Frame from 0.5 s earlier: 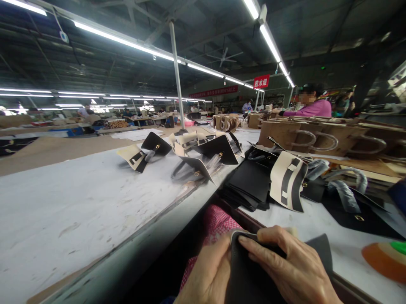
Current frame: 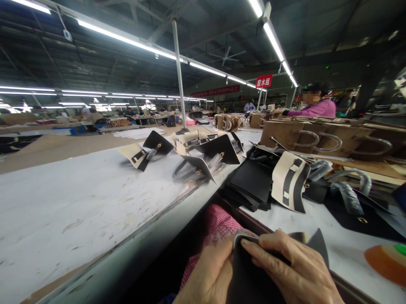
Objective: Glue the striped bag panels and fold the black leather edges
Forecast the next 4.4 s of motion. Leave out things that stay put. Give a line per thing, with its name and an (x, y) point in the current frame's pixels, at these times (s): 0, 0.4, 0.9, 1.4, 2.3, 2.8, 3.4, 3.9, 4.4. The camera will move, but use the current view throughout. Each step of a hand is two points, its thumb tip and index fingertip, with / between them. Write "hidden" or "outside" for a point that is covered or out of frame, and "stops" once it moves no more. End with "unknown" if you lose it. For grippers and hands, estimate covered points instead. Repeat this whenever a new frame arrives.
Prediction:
black leather bag panel with cream backing: (260, 277) (260, 278) (263, 282) (260, 282) (262, 277) (268, 277) (268, 271) (270, 279) (272, 279)
right hand: (265, 259)/(244, 242) (261, 255)/(241, 244) (253, 258)/(235, 247) (252, 260)/(231, 247) (264, 238)/(263, 232) (271, 234)/(266, 232) (259, 239)/(249, 245) (273, 232)/(269, 232) (270, 231)/(260, 231)

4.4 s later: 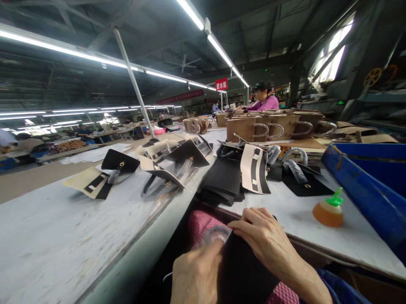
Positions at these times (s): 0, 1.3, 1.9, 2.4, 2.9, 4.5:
black leather bag panel with cream backing: (244, 270) (249, 255) (255, 256) (259, 256) (260, 255) (221, 245)
left hand: (211, 253)/(227, 246) (209, 257)/(220, 242) (224, 236)/(235, 241) unknown
right hand: (237, 224)/(229, 226) (259, 214)/(263, 226) (265, 219)/(273, 233) (261, 219)/(269, 231) (263, 216)/(271, 234) (232, 216)/(235, 227)

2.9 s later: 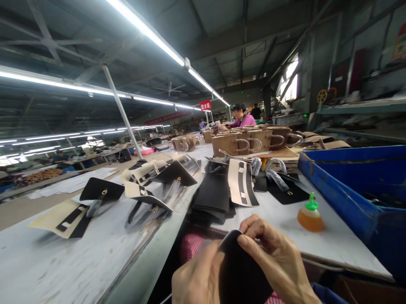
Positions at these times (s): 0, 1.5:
black leather bag panel with cream backing: (240, 274) (203, 270)
right hand: (240, 232)/(249, 249) (213, 236)/(219, 248)

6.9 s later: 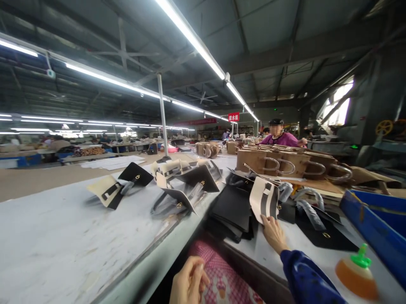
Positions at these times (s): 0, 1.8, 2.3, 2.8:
cream and black striped bag panel: (265, 199) hidden hidden (247, 286)
amber glue bottle with green nozzle: (357, 275) (348, 274) (322, 268) (275, 253)
right hand: (258, 221)/(261, 216) (347, 267)/(346, 266) (333, 256)/(310, 251) (286, 247)/(271, 236)

